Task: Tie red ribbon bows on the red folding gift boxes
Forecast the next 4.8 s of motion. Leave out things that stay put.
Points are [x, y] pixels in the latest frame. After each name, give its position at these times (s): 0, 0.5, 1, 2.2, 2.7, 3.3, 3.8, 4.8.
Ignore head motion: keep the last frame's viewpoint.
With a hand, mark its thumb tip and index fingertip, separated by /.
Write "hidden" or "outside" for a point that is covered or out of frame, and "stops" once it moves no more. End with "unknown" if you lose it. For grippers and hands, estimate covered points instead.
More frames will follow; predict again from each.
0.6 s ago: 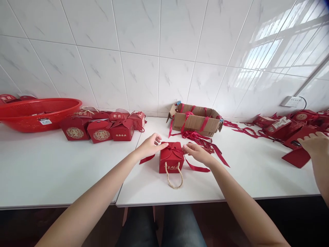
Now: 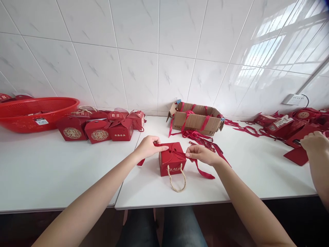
red satin ribbon: [173, 151] [173, 151] [173, 145] [177, 147] [177, 149] [173, 144] [173, 143] [172, 145]
left hand: [169, 148]/[156, 148] [169, 148]/[158, 148] [169, 148]/[161, 143] [167, 142]/[161, 139] [164, 145]/[153, 150] [177, 137]/[175, 141] [173, 144]/[172, 140] [173, 147]/[173, 149]
right hand: [185, 156]/[190, 160] [189, 155]/[190, 157] [177, 142]/[173, 141] [177, 147]/[175, 151] [179, 151]/[176, 154] [174, 152]/[173, 158] [172, 145]/[171, 151] [174, 147]/[173, 147]

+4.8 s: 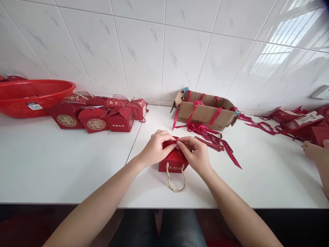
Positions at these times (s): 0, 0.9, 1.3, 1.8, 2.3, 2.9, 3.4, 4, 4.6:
red satin ribbon: [175, 141] [174, 143] [174, 141] [175, 145] [175, 149] [175, 150] [173, 153] [171, 153] [174, 154]
left hand: [177, 144]/[177, 146] [173, 142]/[176, 144] [173, 142]/[169, 142] [171, 145]/[173, 147] [170, 146]/[175, 148] [171, 145]/[176, 147] [169, 145]/[169, 150] [165, 141]/[168, 144] [165, 148]/[170, 146]
right hand: [178, 144]/[176, 143] [178, 144]/[175, 149] [178, 142]/[174, 146] [179, 145]/[175, 146] [179, 152]/[181, 138] [187, 143]/[190, 151] [175, 151]/[177, 144] [184, 146]/[168, 153] [183, 144]/[168, 153]

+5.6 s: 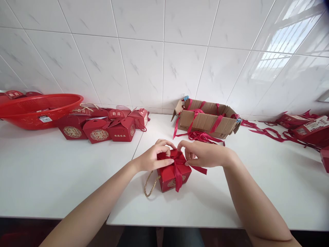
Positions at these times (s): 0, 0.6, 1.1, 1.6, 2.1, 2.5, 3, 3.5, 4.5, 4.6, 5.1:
left hand: [173, 161]/[164, 162] [170, 160]/[167, 163] [169, 159]/[167, 163] [170, 160]/[166, 163] [170, 160]/[165, 162] [170, 161]/[165, 161] [166, 160]/[163, 161] [166, 159]/[162, 161] [168, 157]/[161, 164] [142, 152]/[141, 165] [153, 152]/[153, 158]
right hand: [188, 163]/[180, 155] [187, 160]/[178, 155] [185, 163]/[179, 157] [183, 158]/[185, 158] [183, 151]/[187, 153] [178, 158]/[180, 156] [181, 158]/[173, 164] [186, 157]/[171, 161] [184, 150]/[178, 153] [184, 153]/[179, 155] [185, 167]/[191, 163]

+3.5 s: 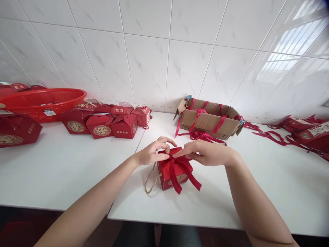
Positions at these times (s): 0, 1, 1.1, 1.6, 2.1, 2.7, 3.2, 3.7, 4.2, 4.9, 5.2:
red satin ribbon: [174, 161] [175, 158] [173, 159] [172, 160] [170, 161] [167, 160] [167, 159] [168, 160] [170, 160] stops
left hand: [168, 157]/[163, 159] [170, 155]/[163, 162] [145, 149]/[143, 162] [156, 150]/[155, 155] [170, 153]/[163, 157] [170, 151]/[165, 158] [172, 149]/[162, 158] [171, 153]/[157, 156] [172, 149]/[160, 158] [168, 151]/[157, 156] [168, 151]/[157, 156]
right hand: [189, 156]/[173, 159] [186, 148]/[180, 152] [186, 152]/[181, 153] [187, 165]/[193, 162] [171, 159]/[189, 157] [172, 158]/[191, 155] [171, 157]/[190, 156] [171, 159]/[190, 153] [172, 157]/[192, 154] [173, 156]/[192, 157] [172, 156]/[191, 158]

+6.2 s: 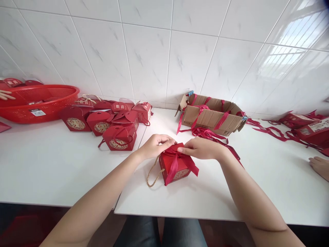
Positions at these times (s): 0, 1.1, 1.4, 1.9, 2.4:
red gift box with gold rope handle: [175, 164] [176, 164] [176, 164] [184, 152] [184, 151]
right hand: [177, 151]/[196, 152] [200, 154]/[188, 137] [190, 182]/[183, 140] [189, 165]/[191, 136] [189, 164]/[192, 136]

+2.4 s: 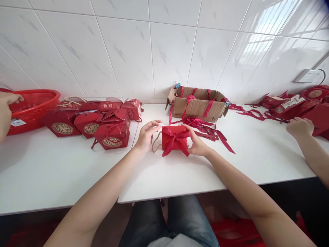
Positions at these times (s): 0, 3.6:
red gift box with gold rope handle: [175, 139] [256, 125]
red gift box with heart flaps: [113, 134] [156, 131]
left hand: [160, 127]/[159, 129] [149, 138]/[150, 121]

